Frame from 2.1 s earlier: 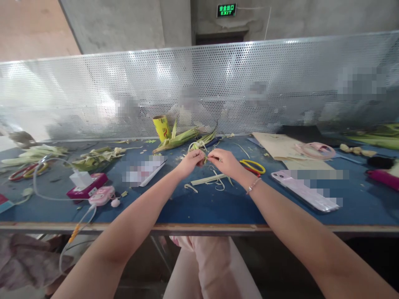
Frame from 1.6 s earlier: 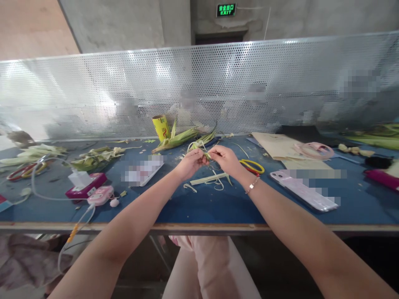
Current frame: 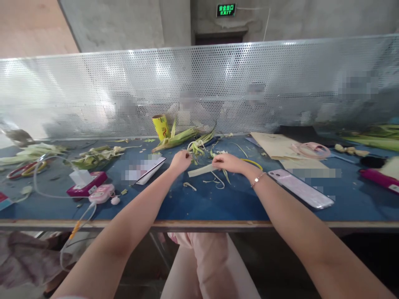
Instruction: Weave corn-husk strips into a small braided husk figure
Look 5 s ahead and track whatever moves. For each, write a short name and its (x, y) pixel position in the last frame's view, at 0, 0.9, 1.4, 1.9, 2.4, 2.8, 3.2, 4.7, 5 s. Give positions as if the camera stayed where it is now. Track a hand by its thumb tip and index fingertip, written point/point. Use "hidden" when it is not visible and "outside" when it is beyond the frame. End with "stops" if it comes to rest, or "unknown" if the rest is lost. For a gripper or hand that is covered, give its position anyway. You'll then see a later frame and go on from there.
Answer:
wide pale corn-husk strip: (203, 170) (209, 179) (203, 176) (205, 178) (206, 173) (206, 179) stops
left hand: (193, 156)/(192, 159) (206, 163)/(201, 153) (206, 158)/(202, 155) (205, 155)/(203, 155) (203, 157)/(202, 155) (208, 156)/(204, 156) (206, 158)/(203, 155) (205, 157)/(204, 154) (207, 155)/(203, 155)
right hand: (213, 166)/(214, 168) (204, 158)/(206, 155) (206, 157)/(205, 155) (205, 156)/(204, 154) (206, 156)/(206, 154) (204, 157)/(206, 156) (205, 157)/(207, 155) (206, 155)/(209, 152) (206, 157)/(210, 153)

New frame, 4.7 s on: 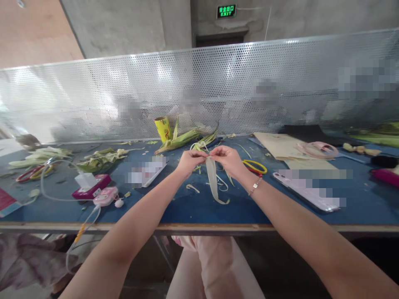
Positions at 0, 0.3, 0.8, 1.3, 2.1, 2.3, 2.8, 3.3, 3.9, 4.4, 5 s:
wide pale corn-husk strip: (212, 179) (211, 179) (210, 178) (211, 179) (211, 178) (213, 177) (215, 177) (221, 176) (224, 175) (217, 168) (204, 147)
left hand: (208, 159)/(207, 156) (210, 156)/(206, 157) (211, 160)/(208, 157) (210, 159)/(207, 157) (209, 156)/(208, 155) (210, 157)/(208, 156) (208, 159)/(208, 157) (212, 158)/(208, 157) (213, 166)/(208, 159) (215, 166)/(208, 160) (199, 152)/(193, 152)
right hand: (209, 157)/(212, 154) (209, 158)/(213, 155) (209, 158)/(213, 155) (209, 159)/(213, 155) (209, 155)/(209, 157) (210, 155)/(209, 156) (210, 158)/(211, 156) (210, 159)/(213, 156) (211, 163)/(212, 156) (209, 162)/(209, 156) (244, 167)/(247, 161)

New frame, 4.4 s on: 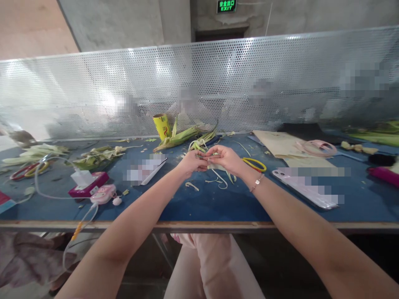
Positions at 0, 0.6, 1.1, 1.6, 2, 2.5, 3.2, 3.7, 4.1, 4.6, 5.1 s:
wide pale corn-husk strip: (216, 166) (203, 145) (195, 137) (187, 130) (194, 131) (198, 130) (203, 131) (201, 132) (202, 134) (203, 135) (199, 141)
scissors with red and yellow handles: (252, 164) (246, 167) (245, 166) (228, 160) (223, 162) (218, 164) (217, 163) (216, 163) (216, 163) (217, 162) (218, 160)
left hand: (214, 164)/(207, 157) (198, 149)/(192, 150) (190, 143)/(186, 145) (183, 139)/(177, 141) (189, 141)/(183, 142) (191, 141)/(186, 142) (195, 141)/(191, 142) stops
right hand: (208, 160)/(209, 154) (243, 165)/(246, 159) (241, 167)/(243, 162) (214, 159)/(218, 153) (209, 160)/(212, 156) (205, 161)/(207, 157) (203, 160)/(205, 159) (203, 160)/(205, 157) (202, 162)/(207, 159) (202, 159)/(209, 161) (202, 158)/(210, 161)

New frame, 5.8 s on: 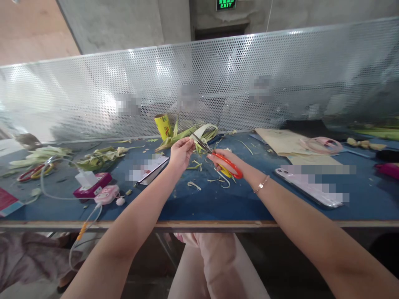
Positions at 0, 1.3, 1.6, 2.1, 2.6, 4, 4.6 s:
wide pale corn-husk strip: (201, 132) (197, 134) (206, 132) (201, 133) (202, 137) (203, 144) (202, 149)
left hand: (195, 139)/(191, 140) (193, 138)/(189, 140) (196, 141)/(192, 141) (195, 139)/(191, 140) (197, 141)/(193, 141) (200, 143)/(188, 144) (203, 146)/(192, 146)

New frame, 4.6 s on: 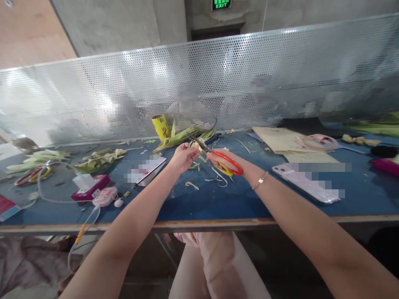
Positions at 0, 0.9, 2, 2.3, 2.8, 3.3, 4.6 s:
wide pale corn-husk strip: (199, 149) (209, 178) stops
scissors with red and yellow handles: (220, 159) (233, 151) (222, 162) (222, 161) (222, 159) (228, 165) (237, 168)
small pale husk piece: hidden (196, 145) (197, 145) (197, 145) (195, 144) (194, 144) (204, 148)
left hand: (200, 146)/(189, 146) (199, 145)/(189, 145) (199, 147)/(188, 145) (200, 147)/(188, 146) (198, 146)/(187, 145) (195, 145)/(192, 142) (204, 148)/(201, 147)
right hand: (205, 155)/(209, 161) (222, 150)/(227, 145) (210, 164)/(210, 154) (209, 163)/(209, 156) (209, 162)/(211, 156) (225, 163)/(227, 162) (204, 151)/(206, 153)

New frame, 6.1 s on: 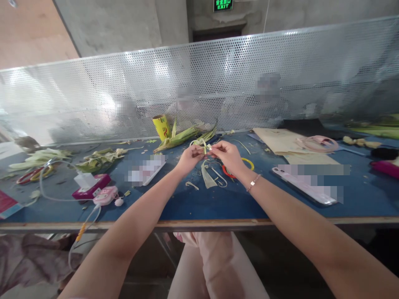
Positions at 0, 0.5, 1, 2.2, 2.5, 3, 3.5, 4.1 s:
small braided green husk figure: (204, 149) (204, 150) (208, 150) (208, 150) (208, 150) (211, 151) stops
left hand: (208, 156)/(203, 151) (206, 151)/(206, 149) (211, 152)/(210, 152) (210, 151)/(210, 156) (211, 153)/(210, 152) (211, 156)/(211, 151) (212, 157)/(215, 156) (210, 154)/(210, 153)

